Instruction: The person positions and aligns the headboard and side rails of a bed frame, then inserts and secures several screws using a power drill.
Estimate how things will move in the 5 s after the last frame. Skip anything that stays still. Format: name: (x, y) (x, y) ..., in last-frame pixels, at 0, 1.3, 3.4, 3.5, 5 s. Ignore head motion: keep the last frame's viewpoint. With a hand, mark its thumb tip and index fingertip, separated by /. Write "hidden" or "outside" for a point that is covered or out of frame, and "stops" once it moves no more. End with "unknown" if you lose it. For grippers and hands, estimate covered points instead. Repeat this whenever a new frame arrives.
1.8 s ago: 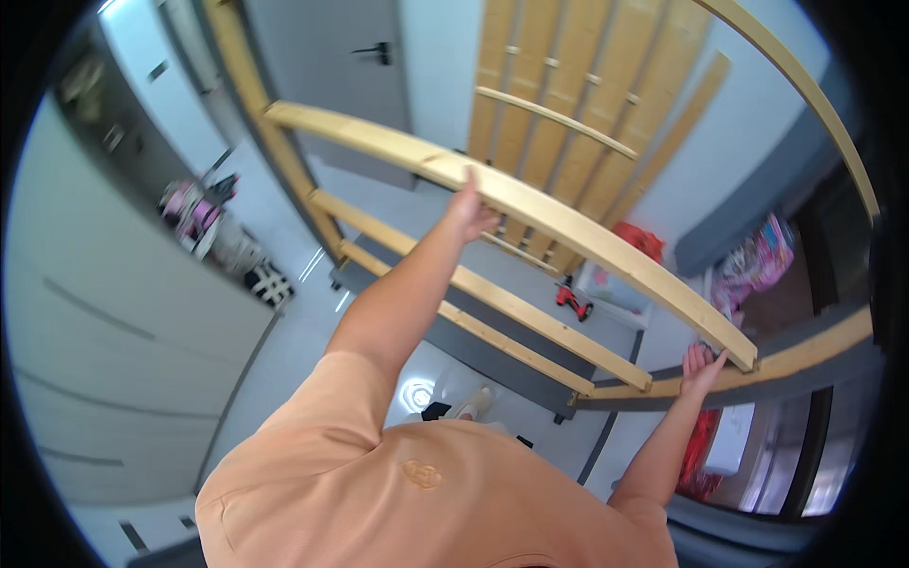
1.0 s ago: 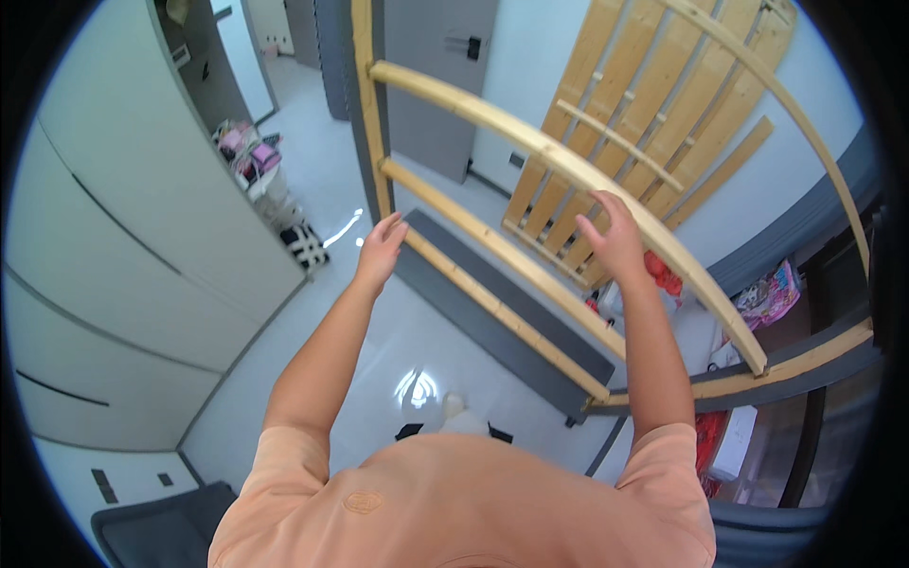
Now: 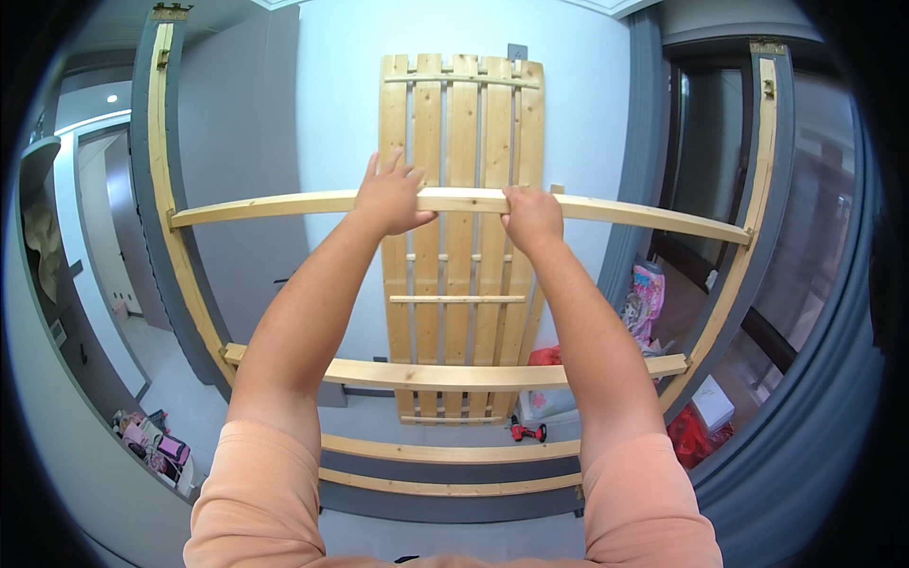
gray bed frame with wooden crossbars: (454, 362) (447, 567) outside outside outside
left hand: (428, 216)/(417, 177) outside unknown
right hand: (510, 211)/(513, 203) outside/(684, 546) unknown

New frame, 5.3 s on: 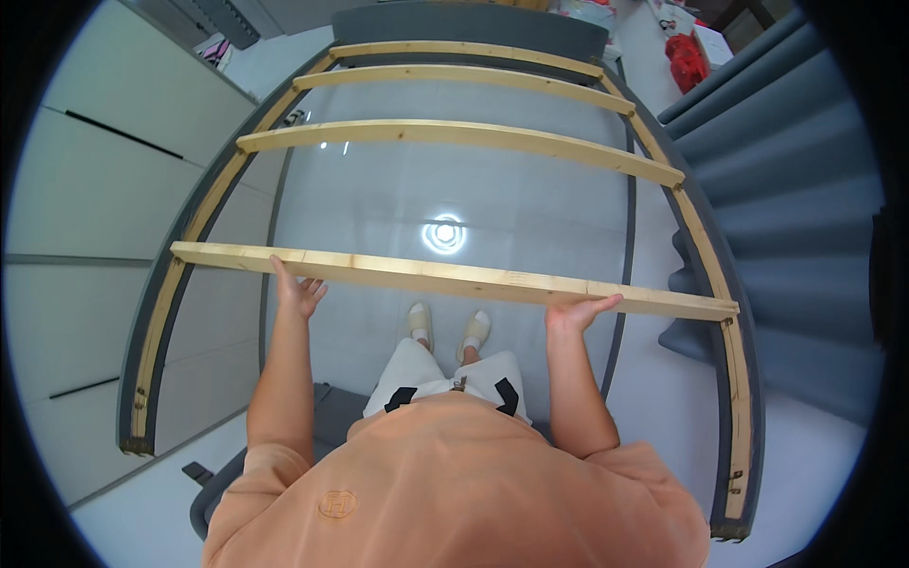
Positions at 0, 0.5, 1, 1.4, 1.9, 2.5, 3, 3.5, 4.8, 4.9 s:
gray bed frame with wooden crossbars: (457, 156) (452, 157) (461, 196) (444, 219) (432, 232) (429, 219) (411, 4) stops
left hand: (272, 258)/(297, 266) (279, 265)/(298, 284) (273, 273)/(295, 289) (270, 272)/(297, 288) (277, 270)/(292, 295) (287, 274)/(300, 293) (299, 260)/(295, 302) (170, 40)/(170, 99) unknown
right hand: (623, 301)/(597, 283) (622, 322)/(591, 310) (622, 327)/(583, 317) (624, 320)/(585, 315) (602, 308)/(588, 321) (599, 312)/(587, 323) (585, 298)/(579, 336) outside unknown

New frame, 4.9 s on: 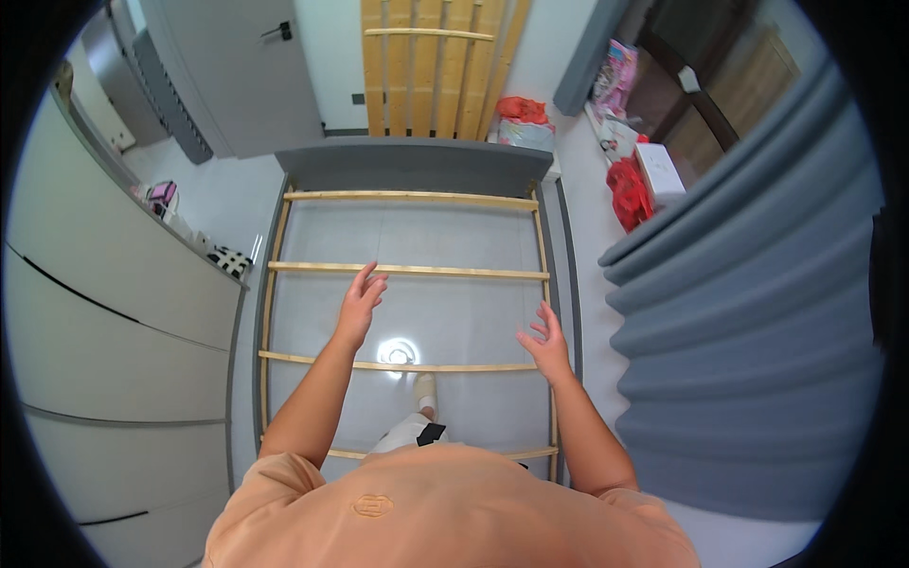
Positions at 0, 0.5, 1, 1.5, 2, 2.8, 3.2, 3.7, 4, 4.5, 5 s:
left hand: (379, 279)/(374, 262) (295, 248)/(290, 241) (246, 221)/(238, 221) (207, 204)/(206, 207) (198, 159)/(200, 159) (259, 64)/(266, 62) (279, 49)/(291, 45) (295, 39)/(309, 35) (298, 47)/(313, 42) (343, 44)/(358, 40) (414, 76)/(427, 76)
right hand: (518, 331)/(544, 299) (412, 229)/(422, 192) (338, 181)/(336, 154) (268, 164)/(266, 142) (259, 132)/(264, 114) (296, 81)/(316, 71) (295, 70)/(317, 66) (283, 68)/(298, 65) (286, 80)/(301, 85) (343, 73)/(363, 80) (409, 95)/(428, 105)

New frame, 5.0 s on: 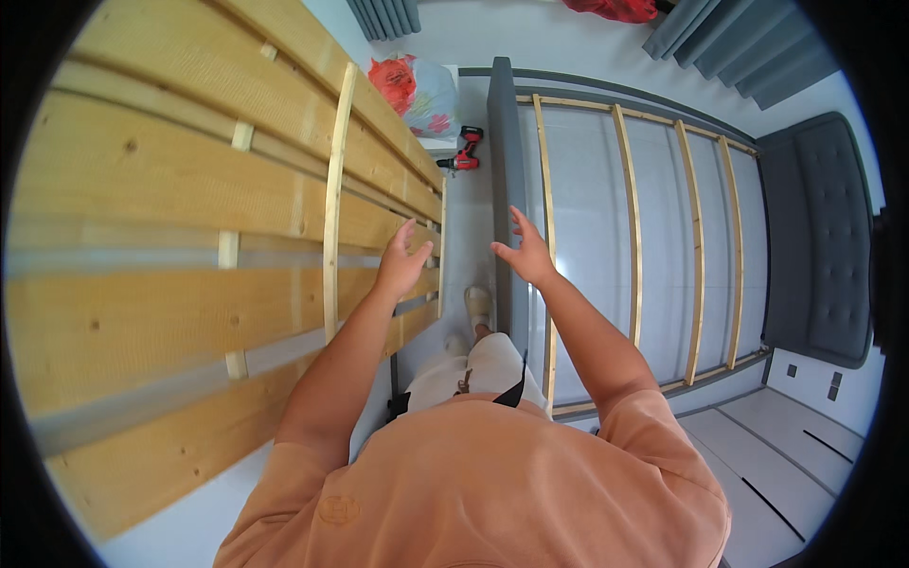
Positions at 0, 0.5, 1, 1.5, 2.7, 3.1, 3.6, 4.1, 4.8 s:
red and black power drill: (463, 153) (463, 153) (463, 153) (464, 162) (476, 140) (476, 133) (476, 128) (469, 134) (469, 134)
left hand: (428, 244)/(411, 222) (446, 202)/(435, 191) (460, 197)/(451, 193) (463, 200)/(454, 198) (468, 160)/(462, 144) (464, 142)/(462, 131) (461, 139)/(464, 129) (450, 182)/(449, 184) (449, 198)/(452, 209)
right hand: (496, 247)/(515, 210) (476, 196)/(483, 176) (469, 179)/(476, 170) (473, 182)/(476, 183) (487, 137)/(494, 143) (488, 138)/(493, 147) (468, 155)/(480, 157) (468, 192)/(478, 188) (469, 191)/(471, 197)

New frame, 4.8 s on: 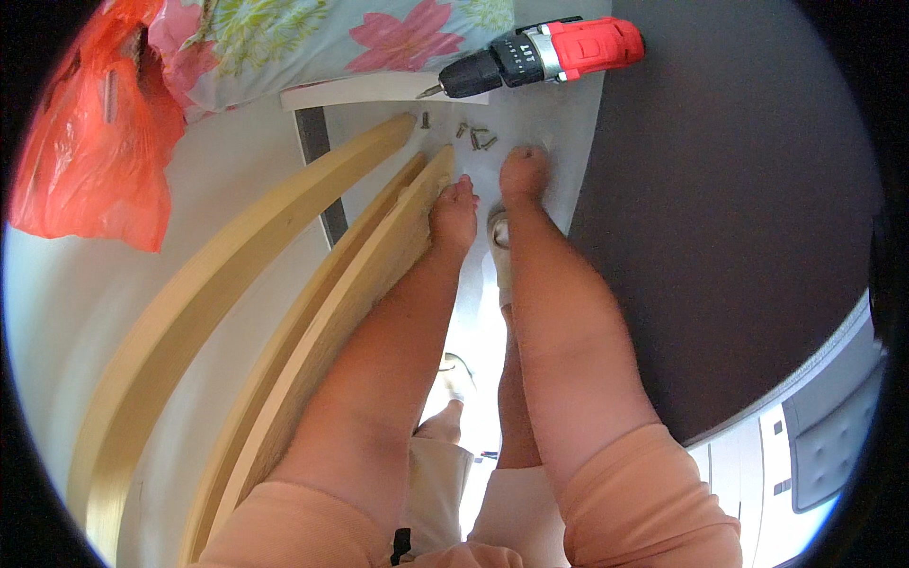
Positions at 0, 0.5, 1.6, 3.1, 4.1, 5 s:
red and black power drill: (547, 54) (547, 54) (547, 54) (547, 54) (547, 54) (608, 388)
handful of metal screws: (472, 136) (472, 136) (459, 132) (477, 143) (502, 241) (463, 436)
left hand: (465, 179)/(473, 191) (470, 160)/(471, 170) (439, 128)/(422, 118) (481, 140)/(468, 139) (483, 196)/(507, 221) (521, 478)/(509, 427)
right hand: (518, 146)/(521, 152) (495, 146)/(499, 157) (486, 141)/(486, 128) (507, 147)/(498, 150) (530, 62)/(539, 24) (588, 517)/(672, 455)

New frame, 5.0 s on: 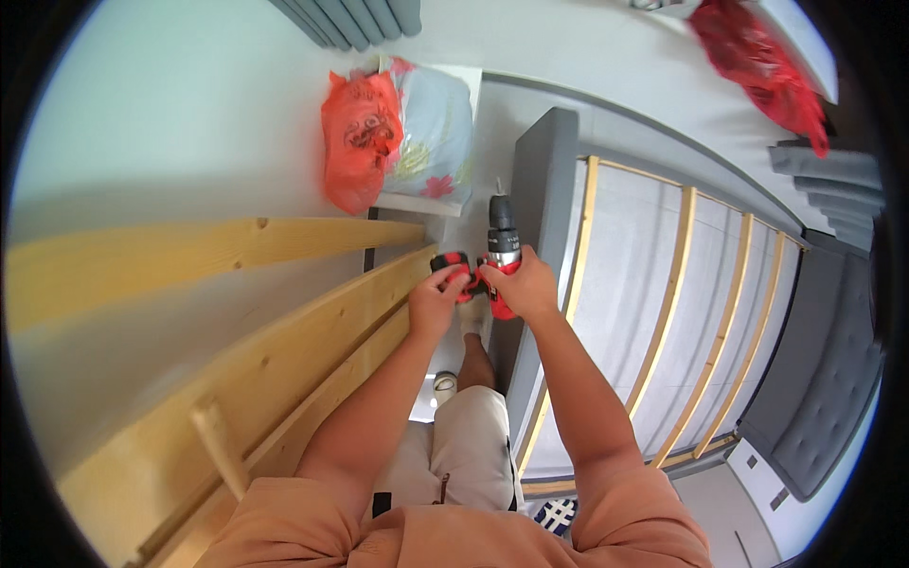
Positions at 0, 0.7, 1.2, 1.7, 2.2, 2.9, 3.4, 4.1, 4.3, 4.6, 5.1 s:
red and black power drill: (494, 270) (578, 516) (569, 546) outside outside outside (528, 566) (521, 482) (520, 482) (524, 489) (524, 489)
handful of metal screws: (442, 288) hidden hidden outside outside outside outside (524, 481) stops
left hand: (463, 277)/(459, 272) (542, 552)/(539, 521) outside/(543, 552) outside outside outside (526, 551)/(526, 549) (511, 467)/(514, 468) (509, 468)/(513, 467) (507, 472)/(516, 472) (521, 544)/(534, 539)
right hand: (487, 272)/(516, 265) outside outside/(558, 564) outside outside outside (517, 563)/(536, 556) (511, 482)/(526, 476) (510, 482)/(525, 477) (509, 487)/(526, 484) (522, 541)/(544, 539)

